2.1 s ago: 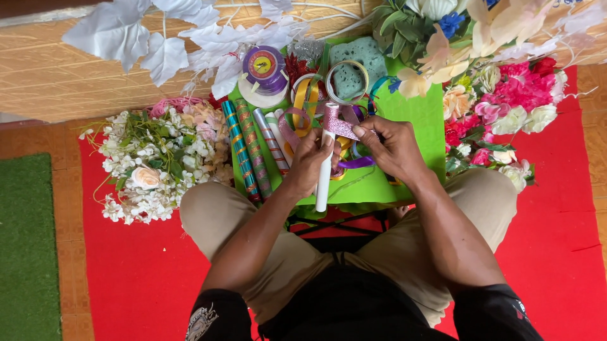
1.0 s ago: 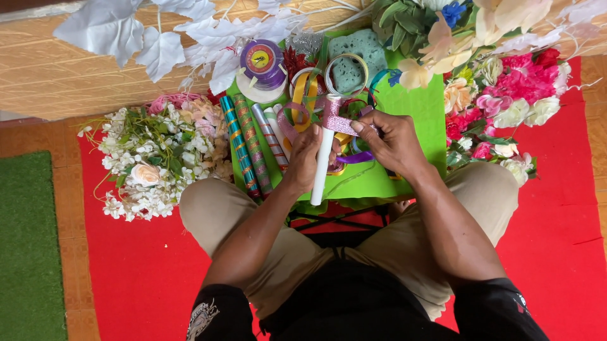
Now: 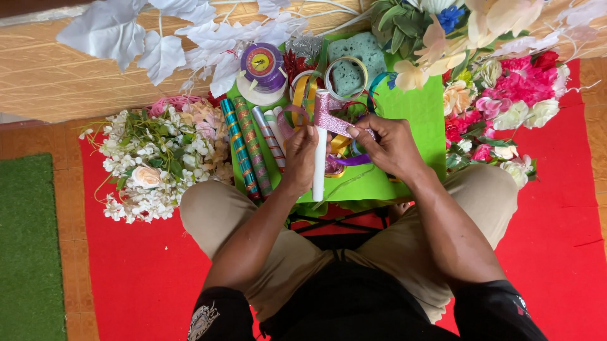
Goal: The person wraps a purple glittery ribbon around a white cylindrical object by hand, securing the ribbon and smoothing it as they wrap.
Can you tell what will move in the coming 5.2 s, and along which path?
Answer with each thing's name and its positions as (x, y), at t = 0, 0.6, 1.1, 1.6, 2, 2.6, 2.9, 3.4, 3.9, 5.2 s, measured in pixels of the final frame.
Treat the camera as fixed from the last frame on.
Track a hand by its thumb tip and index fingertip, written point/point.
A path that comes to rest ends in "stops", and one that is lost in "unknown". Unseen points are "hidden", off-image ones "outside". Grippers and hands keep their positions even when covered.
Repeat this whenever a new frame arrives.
white tube: (321, 146) (318, 142) (325, 146) (322, 150) (326, 149) (325, 148) (326, 149) (312, 139) (310, 133) (316, 125)
pink-purple glitter ribbon: (334, 124) (332, 123) (336, 129) (334, 130) (335, 132) (333, 133) (333, 134) (321, 119) (309, 114) (309, 113)
left hand: (310, 129)/(324, 132) (310, 127)/(322, 123) (316, 130)/(325, 125) (310, 130)/(323, 131) (314, 131)/(329, 137) (318, 134)/(329, 132) (319, 132)/(325, 131) (305, 123)/(308, 122) (300, 118)/(309, 116) (317, 130)/(319, 125)
right hand: (354, 128)/(354, 136) (353, 132)/(352, 141) (350, 138)/(347, 147) (354, 130)/(352, 142) (351, 132)/(351, 140) (346, 134)/(346, 141) (346, 134)/(345, 142) (352, 130)/(349, 129) (323, 165)/(314, 150) (332, 158)/(335, 116)

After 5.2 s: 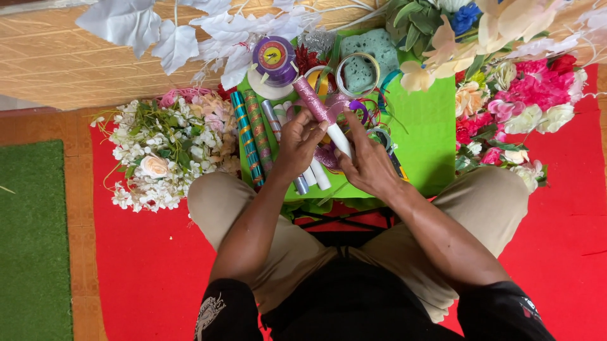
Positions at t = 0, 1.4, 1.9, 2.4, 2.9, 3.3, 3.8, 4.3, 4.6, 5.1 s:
white tube: (326, 120) (319, 120) (319, 123) (317, 121) (318, 124) (318, 124) (319, 125) (312, 125) stops
pink-purple glitter ribbon: (321, 108) (313, 110) (311, 113) (310, 115) (312, 115) (311, 115) (311, 115) (306, 118) stops
left hand: (328, 126)/(330, 121) (320, 119)/(319, 108) (315, 117)/(316, 106) (310, 117)/(314, 103) (317, 120)/(316, 100) (319, 124)/(317, 102) (315, 126)/(315, 102) (291, 115)/(292, 94) (288, 113)/(291, 95) (319, 127)/(297, 95)
right hand: (342, 154)/(346, 112) (339, 150)/(331, 124) (340, 151)/(329, 125) (341, 148)/(330, 126) (342, 151)/(334, 128) (342, 151)/(335, 129) (340, 153)/(334, 130) stops

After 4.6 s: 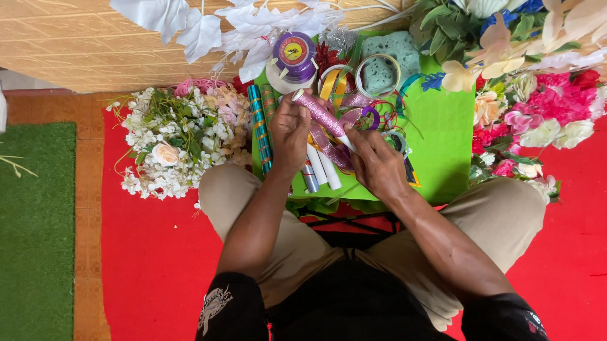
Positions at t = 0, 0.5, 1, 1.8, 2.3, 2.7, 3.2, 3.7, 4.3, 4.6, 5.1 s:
white tube: (327, 123) (330, 122) (330, 121) (338, 117) (341, 117) (344, 114) (341, 117) (339, 124) (335, 141) (332, 150) (329, 153)
pink-purple glitter ribbon: (323, 117) (322, 115) (323, 113) (332, 110) (334, 110) (336, 106) (334, 110) (332, 117) (326, 135) (324, 144) (310, 145)
left hand: (308, 109)/(311, 91) (337, 125)/(318, 91) (338, 127)/(321, 93) (346, 138)/(324, 90) (339, 131)/(329, 95) (341, 131)/(331, 91) (345, 137)/(340, 106) (348, 138)/(344, 121) (346, 154)/(344, 139) (342, 158)/(336, 141) (324, 155)/(321, 148)
right hand: (357, 148)/(347, 131) (359, 148)/(349, 132) (359, 147)/(350, 130) (358, 147)/(356, 124) (359, 145)/(357, 121) (358, 142)/(358, 116) (355, 139)/(357, 120) (356, 143)/(352, 129) (349, 158)/(353, 145) (354, 165)/(354, 150) (384, 161)/(378, 144)

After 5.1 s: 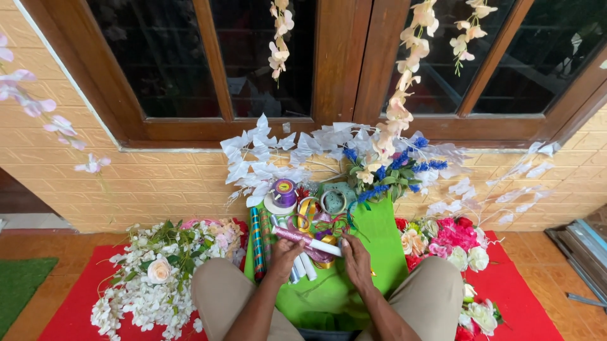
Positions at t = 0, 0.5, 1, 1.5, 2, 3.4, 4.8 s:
white tube: (308, 242) (304, 236) (313, 237) (311, 236) (302, 229) (305, 235) (308, 237)
dark purple satin ribbon: (325, 236) (325, 236) (325, 236) (325, 236) (313, 259) (317, 272) (318, 271)
left hand: (305, 244)/(303, 240) (298, 236)/(296, 230) (308, 239)/(304, 229) (306, 237)/(303, 228) (295, 230)/(292, 222) (310, 240)/(306, 226) (318, 248)/(313, 232)
right hand: (345, 242)/(340, 235) (340, 246)/(331, 239) (317, 248)/(315, 246) (320, 248)/(317, 254) (322, 244)/(317, 242) (324, 255)/(319, 241) (324, 255)/(323, 240)

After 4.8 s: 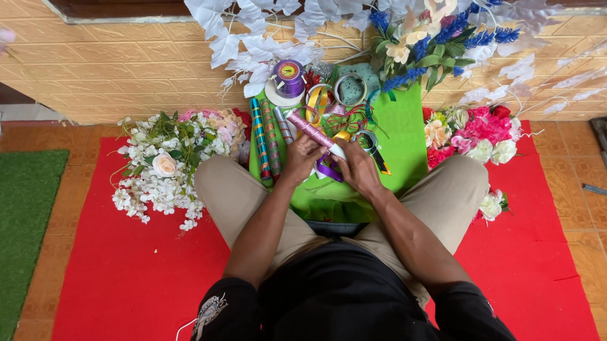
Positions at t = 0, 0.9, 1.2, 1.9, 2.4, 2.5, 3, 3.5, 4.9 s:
pink-purple glitter ribbon: (311, 131) (308, 129) (306, 127) (312, 123) (306, 126) (304, 125) (304, 123) (301, 124) (286, 137)
dark purple satin ribbon: (328, 170) (328, 170) (327, 169) (325, 171) (324, 170) (324, 169) (324, 165) (325, 160) (323, 147)
left hand: (328, 148)/(323, 130) (331, 150)/(321, 129) (328, 148)/(320, 128) (329, 154)/(324, 138) (330, 152)/(325, 139) (328, 151)/(323, 139) (329, 152)/(325, 137) (332, 154)/(328, 138) (318, 140)/(319, 133)

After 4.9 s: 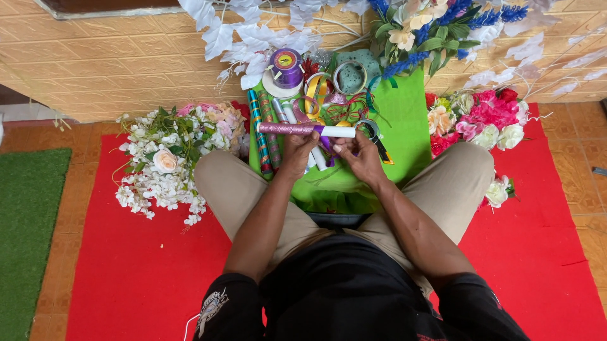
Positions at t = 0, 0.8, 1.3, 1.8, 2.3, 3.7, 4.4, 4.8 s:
white tube: (306, 130) (309, 98) (313, 113) (316, 124) (309, 125) (315, 130) stops
pink-purple glitter ribbon: (285, 129) (286, 101) (291, 116) (296, 124) (293, 117) (301, 123) stops
dark purple satin ribbon: (323, 138) (332, 112) (333, 127) (352, 134) (341, 119) (336, 136) stops
left hand: (318, 131)/(319, 124) (325, 98)/(325, 91) (324, 112)/(326, 107) (330, 126)/(331, 119) (324, 128)/(326, 127) (333, 136)/(334, 127) (327, 133)/(324, 121) (334, 137)/(326, 122)
right hand: (335, 147)/(339, 136) (359, 122)/(364, 104) (341, 132)/(341, 128) (354, 120)/(351, 109) (400, 103)/(406, 91) (336, 146)/(335, 134) (336, 145)/(338, 136) (337, 144)/(340, 133)

